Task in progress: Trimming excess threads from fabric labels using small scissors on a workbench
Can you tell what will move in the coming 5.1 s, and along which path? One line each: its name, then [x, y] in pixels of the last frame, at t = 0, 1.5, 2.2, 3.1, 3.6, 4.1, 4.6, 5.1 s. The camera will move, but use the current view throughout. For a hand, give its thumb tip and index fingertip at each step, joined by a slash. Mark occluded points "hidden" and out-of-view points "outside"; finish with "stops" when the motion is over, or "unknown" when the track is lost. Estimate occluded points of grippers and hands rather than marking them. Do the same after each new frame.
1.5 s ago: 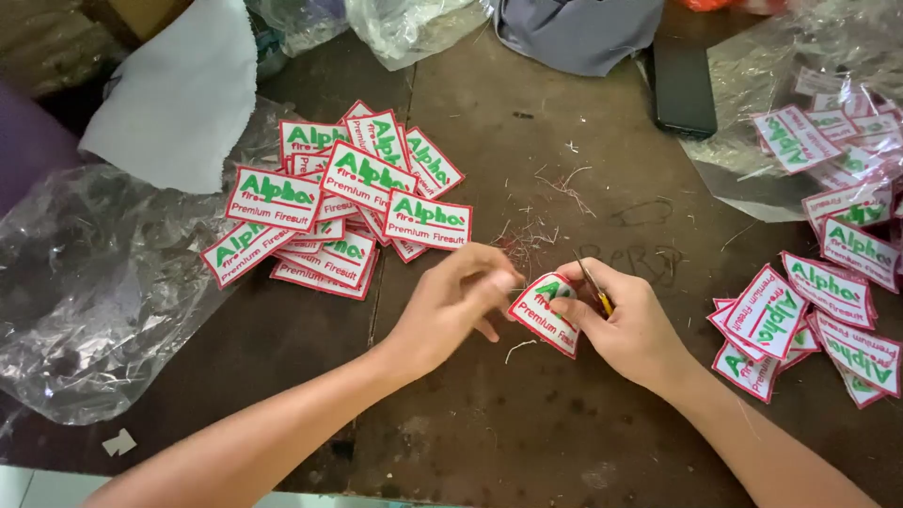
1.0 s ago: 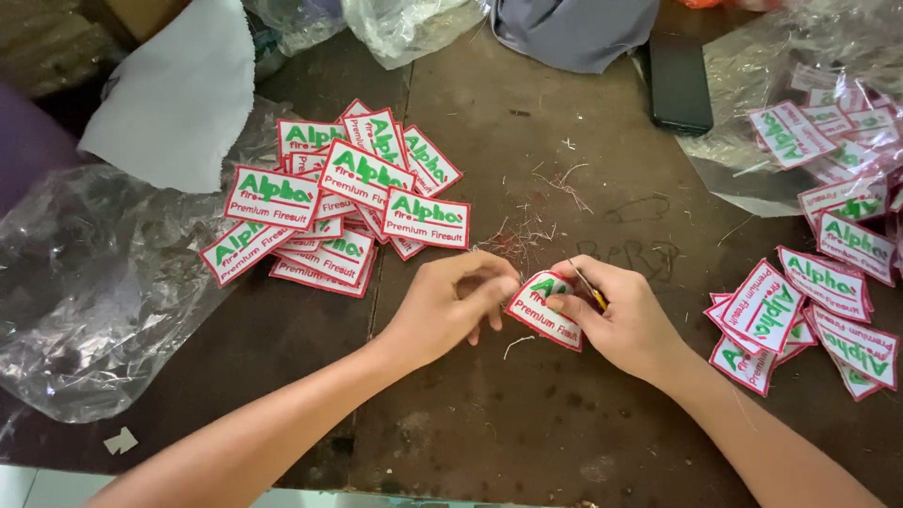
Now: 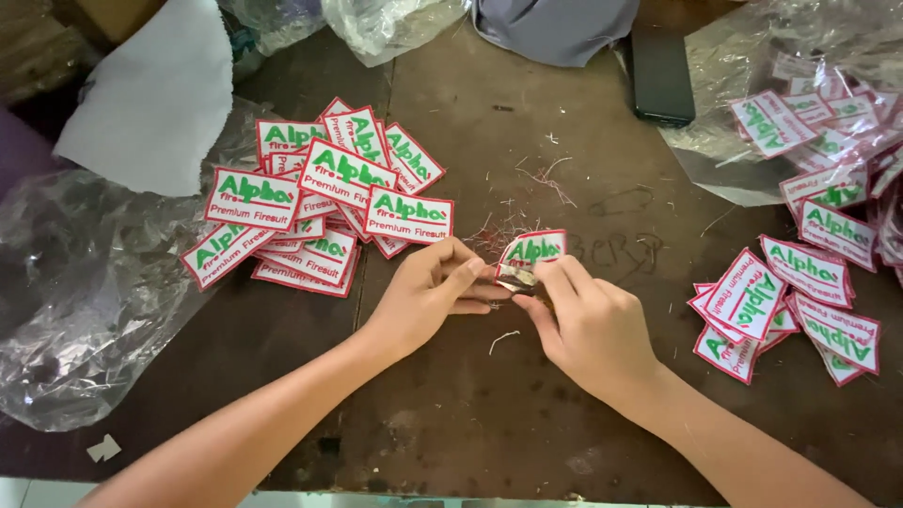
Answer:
white Alpha fabric label with red border: [532, 257] [531, 270] [523, 288] [523, 274] [531, 301] [531, 316] [513, 298] [513, 312]
small yellow-handled thread snips: [522, 279] [524, 289] [523, 288] [517, 291] [575, 283] [568, 292] [552, 290] [529, 285]
left hand: [478, 263]/[485, 273] [495, 287]/[509, 259] [492, 294]/[504, 270] [490, 289]/[502, 264] [487, 286]/[499, 267] [491, 285]/[508, 281] [493, 283]/[498, 263] [491, 284]/[504, 274]
right hand: [521, 296]/[538, 275] [526, 303]/[540, 278] [532, 300]/[534, 285] [528, 302]/[529, 286] [542, 293]/[539, 263] [537, 294]/[544, 299] [531, 293]/[551, 271] [518, 301]/[540, 285]

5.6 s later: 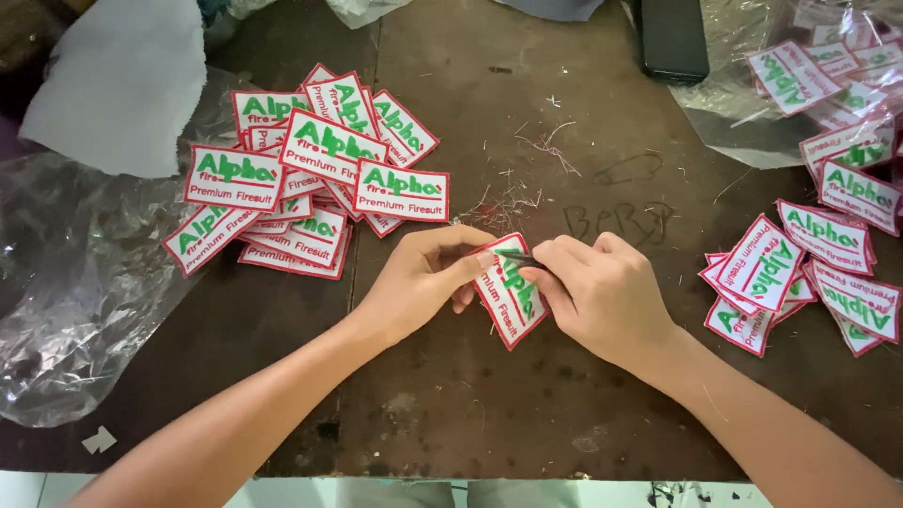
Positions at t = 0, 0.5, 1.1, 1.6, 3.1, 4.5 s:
white Alpha fabric label with red border: [509, 289] [516, 267] [518, 269] [515, 266] [518, 263] [516, 255]
left hand: [489, 257]/[502, 245] [487, 259]/[502, 232] [490, 270]/[501, 245] [493, 266]/[504, 237] [496, 278]/[505, 258] [491, 268]/[498, 244]
right hand: [523, 272]/[541, 262] [533, 266]/[556, 247] [528, 268]/[549, 243] [530, 275]/[545, 260] [522, 283]/[542, 259] [529, 278]/[552, 251]

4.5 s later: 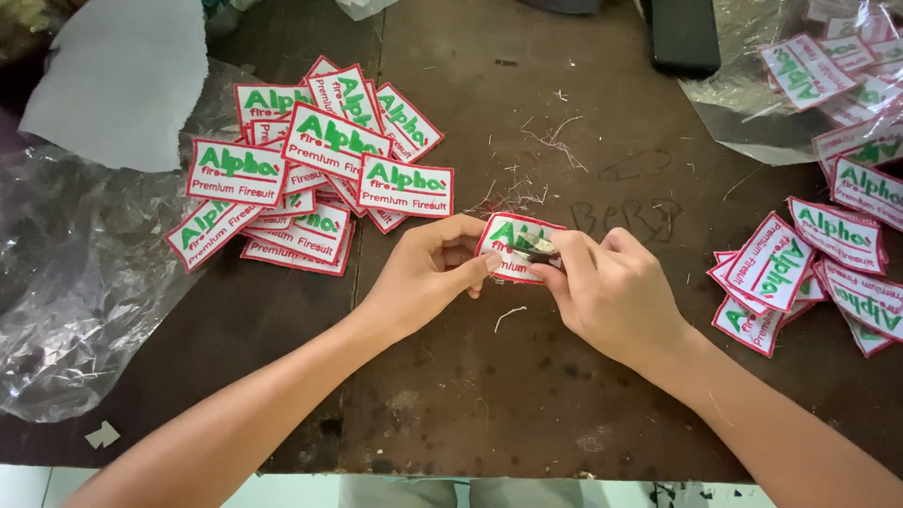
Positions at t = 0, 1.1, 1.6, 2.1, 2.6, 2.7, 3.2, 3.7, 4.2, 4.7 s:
white Alpha fabric label with red border: [521, 250] [523, 252] [519, 233] [520, 232] [518, 217] [514, 217] [513, 215] [510, 214] stops
small yellow-handled thread snips: [538, 251] [533, 252] [599, 229] [607, 230] [528, 248] [524, 252] [526, 255] [522, 254] stops
right hand: [534, 272]/[557, 246] [530, 272]/[552, 255] [554, 236]/[583, 197] [567, 221]/[574, 236] [524, 272]/[549, 248] [516, 274]/[543, 255] [518, 274]/[543, 260] [514, 274]/[537, 254] [516, 271]/[537, 257] [518, 273]/[538, 261]

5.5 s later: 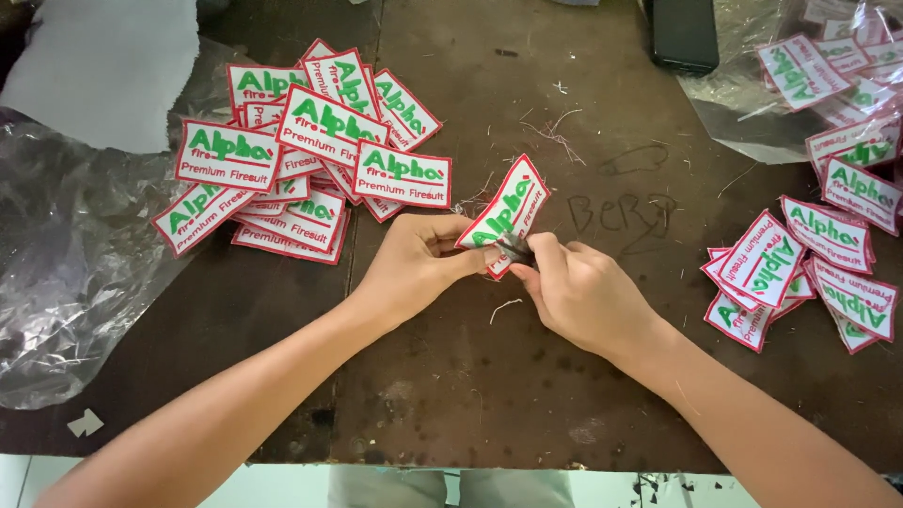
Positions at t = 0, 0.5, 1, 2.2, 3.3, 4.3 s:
white Alpha fabric label with red border: [505, 216] [516, 224] [509, 245] [511, 247] [508, 245] [515, 248]
small yellow-handled thread snips: [516, 250] [546, 235] [534, 244] [549, 239] [528, 246] [527, 250]
right hand: [518, 267]/[534, 254] [543, 252]/[554, 230] [525, 257]/[552, 228] [538, 256]/[552, 240] [519, 265]/[543, 239] [522, 267]/[543, 247]

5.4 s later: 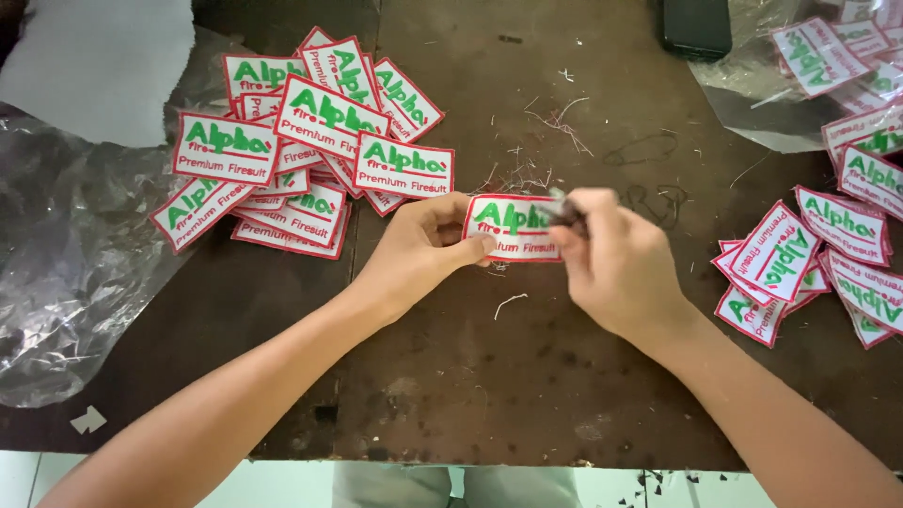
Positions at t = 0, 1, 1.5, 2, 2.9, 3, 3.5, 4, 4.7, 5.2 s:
white Alpha fabric label with red border: [515, 229] [491, 254] [483, 246] stops
small yellow-handled thread snips: [567, 213] [624, 215] [543, 243] [534, 241] [562, 304] [567, 289] [540, 245] [543, 242] [542, 242] [532, 248]
left hand: [494, 246]/[499, 223] [498, 274]/[502, 246] [497, 246]/[493, 222] [499, 253]/[499, 231] [496, 243]/[504, 222] [495, 242]/[498, 219] stops
right hand: [555, 233]/[572, 211] [588, 201]/[570, 213] [537, 253]/[557, 254] [533, 251]/[546, 256] [523, 273]/[526, 285] [525, 273]/[521, 260] [541, 259]/[555, 235] [541, 255]/[561, 235] [542, 257]/[564, 238] [535, 260]/[549, 243]

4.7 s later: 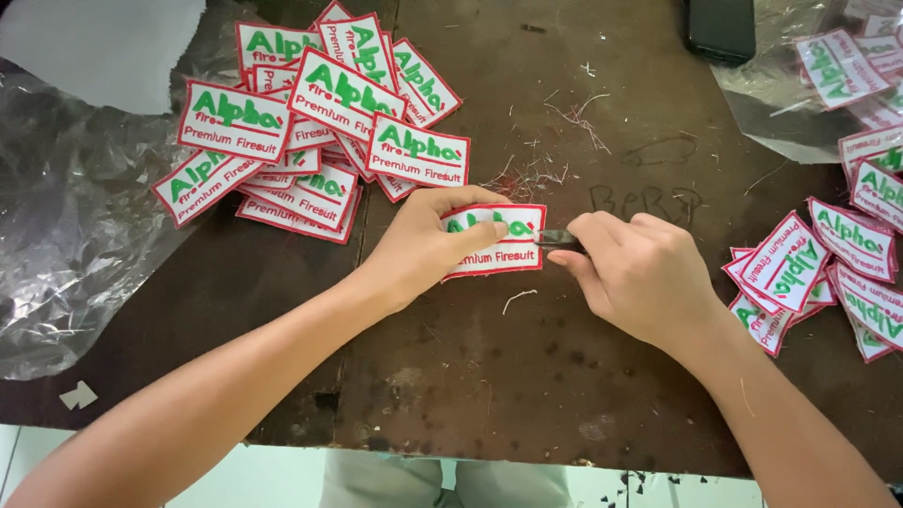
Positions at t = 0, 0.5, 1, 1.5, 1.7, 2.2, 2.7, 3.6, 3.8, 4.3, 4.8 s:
left hand: [508, 228]/[511, 203] [508, 231]/[510, 208] [507, 228]/[512, 206] [509, 235]/[515, 209] [510, 233]/[516, 207] [510, 238]/[518, 207] [513, 240]/[520, 207] [511, 245]/[519, 211] [513, 244]/[518, 210] [509, 234]/[510, 207] [513, 247]/[513, 214]

